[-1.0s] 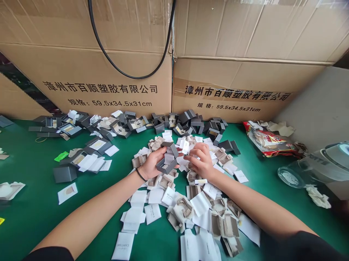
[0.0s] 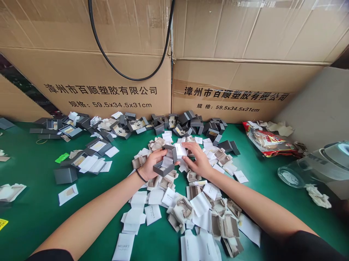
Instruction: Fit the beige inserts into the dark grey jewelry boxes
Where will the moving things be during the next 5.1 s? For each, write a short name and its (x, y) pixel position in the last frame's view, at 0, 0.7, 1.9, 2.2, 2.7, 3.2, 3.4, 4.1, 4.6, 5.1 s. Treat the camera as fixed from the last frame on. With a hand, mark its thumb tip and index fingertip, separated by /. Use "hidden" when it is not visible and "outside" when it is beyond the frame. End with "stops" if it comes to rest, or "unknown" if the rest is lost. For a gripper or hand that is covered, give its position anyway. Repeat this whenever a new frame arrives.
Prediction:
folded white-beige insert: (181, 151) (182, 154) (183, 152) (183, 152) (182, 152) (181, 155) (181, 158) (179, 162) (179, 157) (177, 163)
left hand: (168, 150)/(174, 147) (171, 152)/(175, 152) (174, 152)/(172, 152) (176, 153)/(173, 151) (174, 153)/(172, 150) (175, 153)/(176, 153) (178, 157)/(177, 152) (177, 159)/(177, 152) stops
right hand: (185, 157)/(182, 147) (183, 162)/(181, 148) (185, 157)/(180, 149) (185, 156)/(182, 149) (185, 158)/(182, 150) (183, 162)/(180, 153) (182, 166)/(179, 155) (178, 174)/(177, 155) (180, 166)/(178, 148) (178, 172)/(174, 160)

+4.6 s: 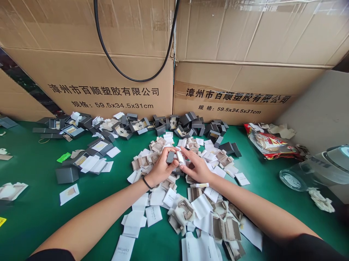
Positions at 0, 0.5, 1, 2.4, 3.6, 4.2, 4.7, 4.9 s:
folded white-beige insert: (181, 158) (179, 164) (178, 165) (175, 165) stops
left hand: (179, 162)/(177, 153) (178, 161)/(178, 153) (176, 159)/(177, 153) (173, 154)/(175, 152) (169, 151)/(173, 150) (172, 153)/(175, 152) stops
right hand: (181, 167)/(180, 149) (179, 173)/(176, 161) (179, 173)/(176, 165) (180, 172)/(176, 167) (178, 173)/(176, 168) (179, 174)/(175, 170) stops

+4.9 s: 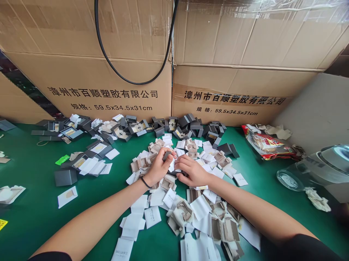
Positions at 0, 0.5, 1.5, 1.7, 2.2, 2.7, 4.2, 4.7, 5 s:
left hand: (173, 155)/(174, 154) (176, 157)/(173, 155) (178, 162)/(176, 155) stops
right hand: (179, 175)/(175, 173) (176, 175)/(174, 165) (175, 171)/(173, 165) (175, 172)/(173, 167) stops

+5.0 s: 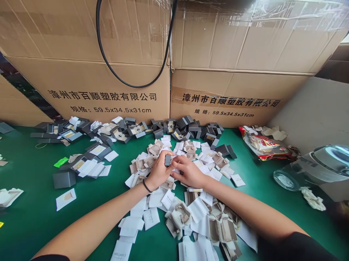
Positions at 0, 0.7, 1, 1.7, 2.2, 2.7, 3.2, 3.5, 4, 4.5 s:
dark grey jewelry box: (169, 162) (169, 162) (167, 161) (172, 155) (176, 150) (174, 151) (184, 164) (184, 165) (180, 157) (183, 159)
left hand: (176, 162)/(173, 156) (176, 160)/(173, 156) (173, 157)/(171, 155) (168, 153)/(170, 145) (176, 159)/(176, 155) (174, 158)/(174, 154) (177, 170)/(181, 160) (177, 169)/(182, 157) (173, 159)/(177, 151) (180, 167)/(178, 150)
right hand: (172, 173)/(170, 170) (172, 175)/(172, 174) (171, 177)/(169, 172) (178, 166)/(176, 159) (182, 159)/(181, 154) (179, 163)/(178, 158) (180, 172)/(182, 171) (181, 171)/(185, 171) (181, 161)/(178, 151) (181, 162)/(181, 155)

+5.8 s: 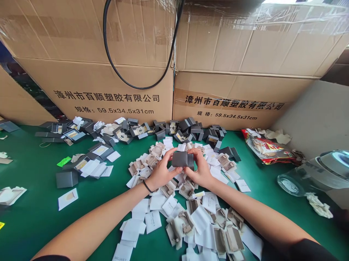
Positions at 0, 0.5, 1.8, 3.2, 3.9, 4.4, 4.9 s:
dark grey jewelry box: (183, 159) (177, 162) (214, 133) (217, 131) stops
left hand: (182, 168)/(177, 150) (178, 169)/(176, 148) (178, 164)/(182, 165) (146, 144)/(145, 141) (146, 130)/(147, 125) unknown
right hand: (186, 167)/(188, 155) (182, 169)/(180, 156) (212, 133)/(212, 124) (198, 147)/(194, 147) (206, 139)/(204, 139) (184, 160)/(180, 150) (206, 135)/(206, 129)

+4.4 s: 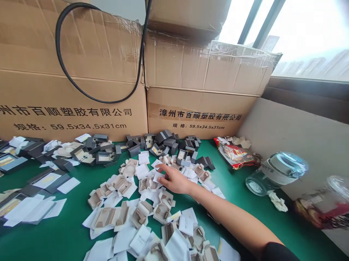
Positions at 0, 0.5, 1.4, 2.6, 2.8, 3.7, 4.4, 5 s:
dark grey jewelry box: (106, 154) (106, 154) (106, 154) (106, 157) (110, 157) (146, 175) (153, 176) (150, 175)
white-beige card insert: hidden hidden hidden hidden hidden hidden (162, 194) (165, 201)
right hand: (159, 179)/(155, 168) (179, 150)/(179, 144) (202, 125)/(206, 120) (172, 181)/(166, 183) (172, 181)/(166, 183) (172, 180)/(167, 181) (166, 186)/(166, 188) (168, 199)/(172, 198)

